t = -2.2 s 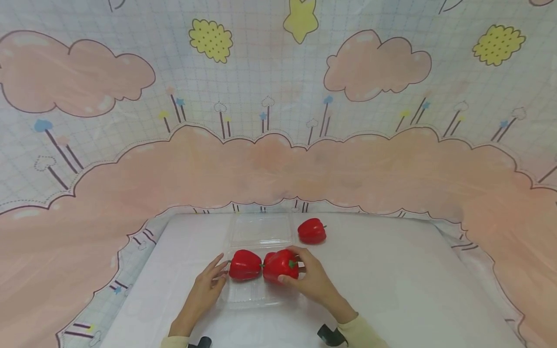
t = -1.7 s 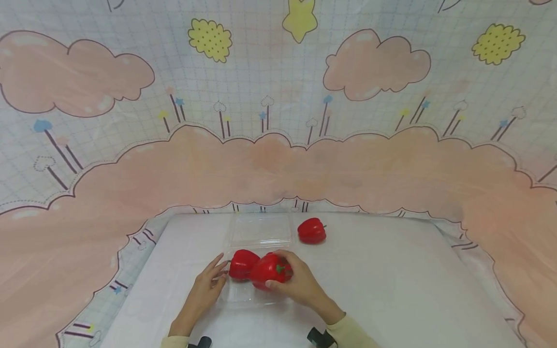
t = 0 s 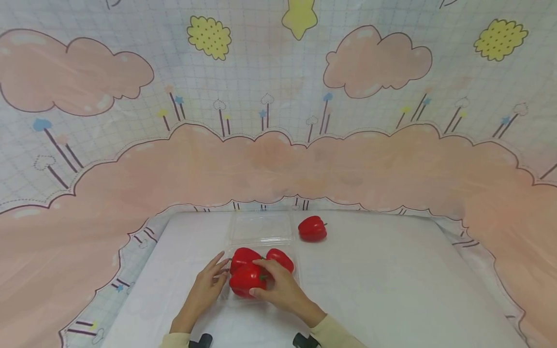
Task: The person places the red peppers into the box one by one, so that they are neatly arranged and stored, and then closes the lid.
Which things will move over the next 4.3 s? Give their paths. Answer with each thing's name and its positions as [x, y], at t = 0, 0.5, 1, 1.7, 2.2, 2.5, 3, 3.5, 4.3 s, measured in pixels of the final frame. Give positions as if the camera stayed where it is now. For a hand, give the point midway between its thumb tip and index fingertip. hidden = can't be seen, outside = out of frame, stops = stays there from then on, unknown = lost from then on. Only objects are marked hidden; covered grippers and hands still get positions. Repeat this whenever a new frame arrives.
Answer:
right hand: [246, 277] [244, 283] [243, 283] [248, 280] [258, 268] [267, 259] [285, 248] [305, 237] [319, 227]

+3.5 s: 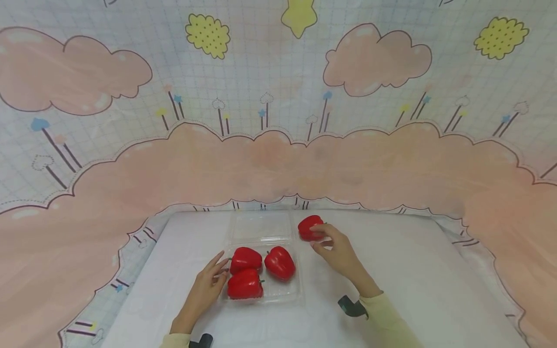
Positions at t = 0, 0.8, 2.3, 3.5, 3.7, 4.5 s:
right hand: [305, 237] [319, 227] [315, 221] [314, 221] stops

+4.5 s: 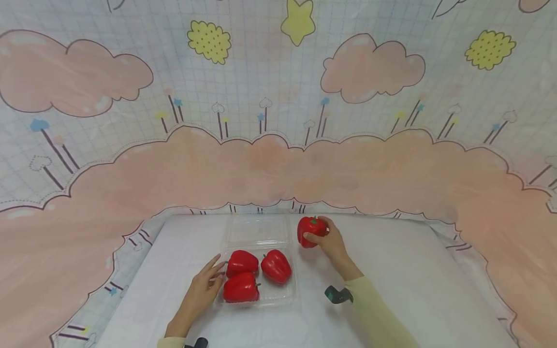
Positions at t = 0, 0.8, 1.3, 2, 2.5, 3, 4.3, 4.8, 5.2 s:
red bell pepper: [312, 232] [309, 237] [306, 245] [296, 256] [287, 262] [280, 266] [272, 280] stops
right hand: [307, 225] [304, 231] [300, 240] [288, 251] [280, 258] [275, 263] [262, 278] stops

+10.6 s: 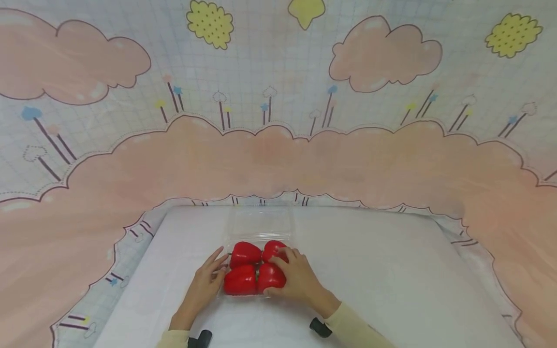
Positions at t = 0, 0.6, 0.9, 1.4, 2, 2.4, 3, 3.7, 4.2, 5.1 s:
right hand: [261, 275] [263, 276] [268, 272] [292, 267] [309, 275] [309, 259] [297, 236] [292, 223] stops

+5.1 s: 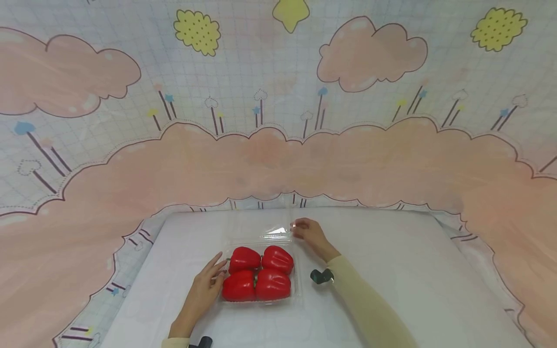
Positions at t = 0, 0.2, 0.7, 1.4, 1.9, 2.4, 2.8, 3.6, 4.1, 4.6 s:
clear plastic clamshell box: [259, 254] [260, 251] [259, 249] [258, 253] [257, 254] [258, 257] [256, 260] [257, 262] [257, 266] [258, 267]
left hand: [220, 266] [220, 267] [221, 266] [221, 266] [219, 265] [201, 238] [208, 215] [208, 228] [211, 234] [213, 240]
right hand: [287, 227] [287, 226] [287, 227] [288, 231] [289, 233] [290, 235] [291, 237] [294, 225] [293, 231] [292, 238]

